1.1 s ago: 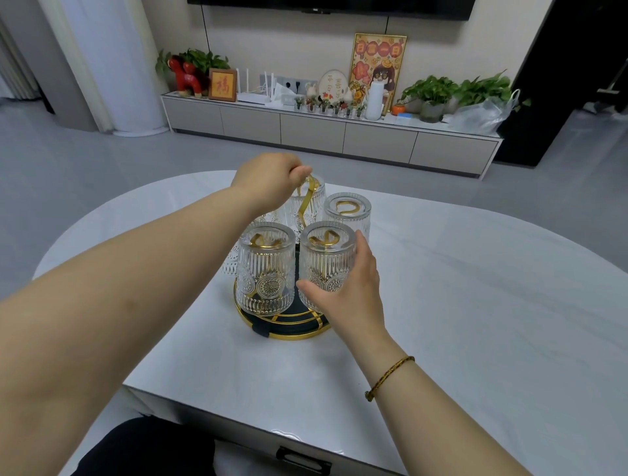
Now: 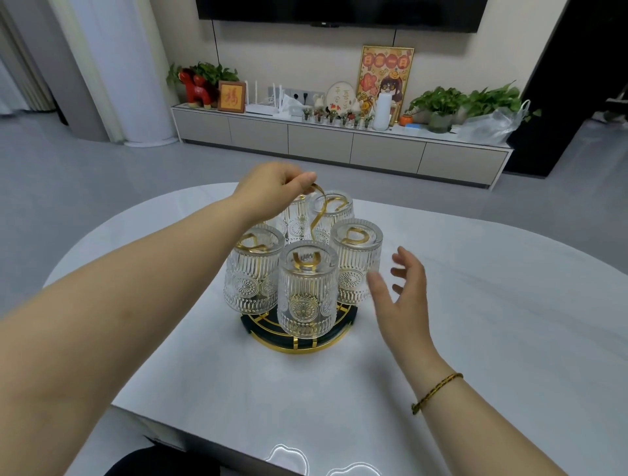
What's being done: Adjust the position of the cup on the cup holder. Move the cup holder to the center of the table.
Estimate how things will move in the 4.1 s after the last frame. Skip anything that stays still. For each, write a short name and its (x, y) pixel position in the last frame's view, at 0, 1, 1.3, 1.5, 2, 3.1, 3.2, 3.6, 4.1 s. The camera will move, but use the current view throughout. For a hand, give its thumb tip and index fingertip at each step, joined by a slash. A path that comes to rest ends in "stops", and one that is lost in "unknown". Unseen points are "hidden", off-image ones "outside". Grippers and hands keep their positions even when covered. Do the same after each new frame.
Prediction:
left hand: (314, 170)/(314, 191) (309, 169)/(312, 190) (310, 169)/(313, 190) (310, 169)/(313, 190) (297, 161)/(310, 178) (274, 275)/(243, 231) (274, 276)/(243, 232) (270, 277)/(239, 233) (234, 309)/(202, 277)
right hand: (364, 269)/(392, 243) (321, 221)/(331, 185) (320, 219)/(331, 190) (320, 217)/(332, 189) (321, 216)/(332, 184) (345, 268)/(372, 224) (344, 268)/(372, 223) (343, 268)/(372, 224) (373, 300)/(399, 268)

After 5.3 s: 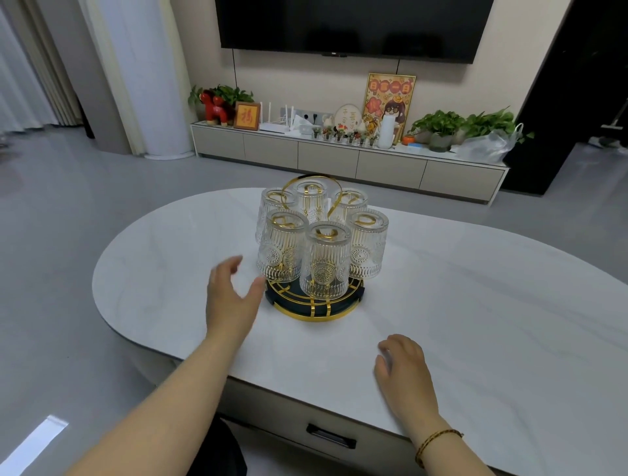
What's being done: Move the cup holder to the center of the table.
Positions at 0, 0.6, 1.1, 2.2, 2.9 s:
ribbed glass cup: (282, 245) (285, 245) (279, 246) (282, 262) (282, 262)
left hand: (260, 274)/(238, 253) (302, 251)/(269, 210) (296, 253)/(265, 214) (344, 232)/(330, 210) (349, 251)/(333, 201)

